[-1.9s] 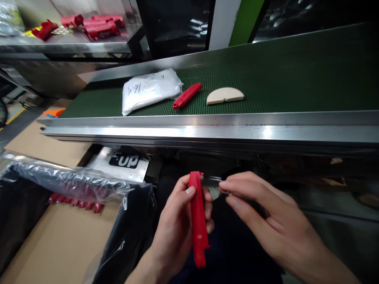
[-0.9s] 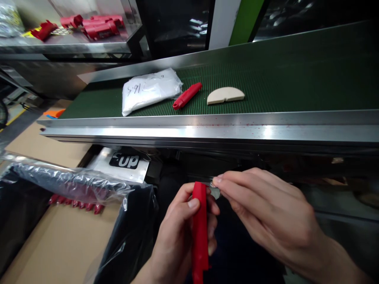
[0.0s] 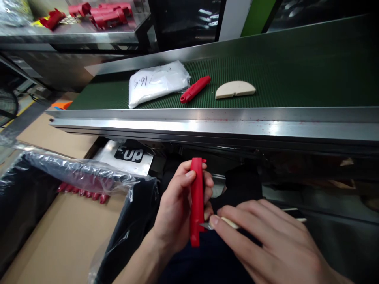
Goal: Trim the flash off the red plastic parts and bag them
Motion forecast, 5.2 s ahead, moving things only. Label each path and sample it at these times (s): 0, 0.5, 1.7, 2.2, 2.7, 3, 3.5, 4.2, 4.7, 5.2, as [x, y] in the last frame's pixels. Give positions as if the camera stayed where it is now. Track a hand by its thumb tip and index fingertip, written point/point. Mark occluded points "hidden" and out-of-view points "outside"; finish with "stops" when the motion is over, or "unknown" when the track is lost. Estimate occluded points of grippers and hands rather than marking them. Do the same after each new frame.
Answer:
red plastic housing shell: [197, 202] [200, 218] [210, 236] [207, 235] [209, 244] [203, 247] [199, 253] [208, 266] [196, 257] [191, 192]
cream-handled trimming knife: [243, 224] [250, 181] [274, 167] [259, 195] [261, 189] [266, 191] [269, 190] [282, 178] [253, 197] [238, 238]
left hand: [196, 172]/[203, 168] [220, 195]/[209, 186] [229, 226]/[220, 213] [217, 220]/[223, 208] [225, 237]/[228, 223] [198, 204]/[230, 217] [188, 208]/[228, 230] [213, 225]/[262, 270] [208, 208]/[248, 242] [180, 159]/[203, 145]
right hand: [235, 232]/[212, 224] [252, 201]/[232, 185] [261, 186]/[247, 170] [251, 210]/[233, 196] [255, 201]/[240, 187] [258, 210]/[237, 201] [269, 217]/[237, 208] [280, 193]/[263, 183] [269, 212]/[253, 198] [235, 244]/[208, 241]

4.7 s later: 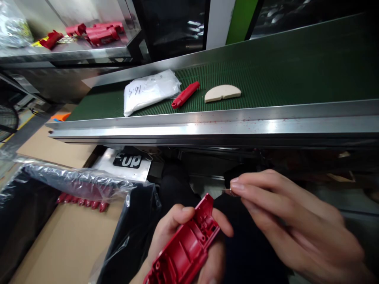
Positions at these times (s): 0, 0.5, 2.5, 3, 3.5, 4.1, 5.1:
red plastic housing shell: [184, 251] [181, 192] hidden [135, 177] [151, 190] [156, 202] [123, 203]
cream-handled trimming knife: [238, 192] [228, 231] hidden [267, 96] stops
small clear plastic bag: hidden hidden hidden [142, 164] [170, 187] [172, 187] [160, 186]
left hand: [197, 206]/[229, 234] [169, 161]/[190, 147] unknown
right hand: [254, 206]/[234, 193] [224, 239]/[197, 237] [154, 84]/[160, 85] [138, 164]/[152, 169] [164, 184]/[160, 182] [170, 185]/[179, 185] [184, 181]/[183, 190]

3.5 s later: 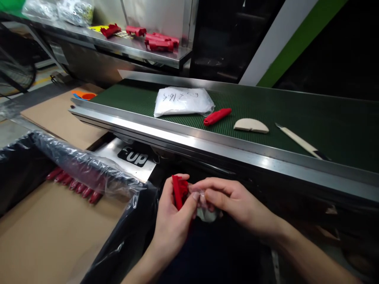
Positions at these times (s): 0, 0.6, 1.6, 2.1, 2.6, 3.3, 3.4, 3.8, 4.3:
red plastic housing shell: [179, 197] [184, 212] [149, 203] [184, 208] [185, 196] [215, 204] [213, 206] [205, 206] [202, 219]
small clear plastic bag: [201, 200] [201, 200] [186, 195] [205, 204] [217, 189] [203, 182] [201, 183] [203, 197] [200, 217]
left hand: [201, 190]/[189, 180] [208, 202]/[193, 186] [164, 187]/[151, 175] [206, 212]/[196, 195] [196, 200]/[193, 183] [192, 189]/[191, 191] [192, 189]/[192, 191] [190, 196]/[193, 197] [190, 217]/[197, 219]
right hand: [201, 196]/[191, 192] [201, 198]/[207, 200] [212, 198]/[205, 206] [199, 217]/[201, 223] [213, 206]/[212, 203] [242, 238]/[232, 232] [240, 238]/[228, 232] [226, 229]/[216, 225] [221, 224]/[198, 221]

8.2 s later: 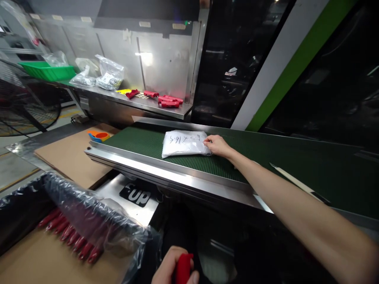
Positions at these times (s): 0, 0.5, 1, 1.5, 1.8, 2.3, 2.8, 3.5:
red plastic housing shell: hidden [179, 251] [192, 271] [206, 278] [213, 248] [272, 264] [243, 283] outside
small clear plastic bag: hidden [208, 143] [209, 241] [234, 250] [239, 256] [224, 249] [236, 261] [233, 279]
right hand: [201, 143]/[203, 142] [202, 136]/[204, 140] [209, 227]/[207, 226] [237, 248]/[237, 256] [245, 267]/[239, 247] outside outside outside

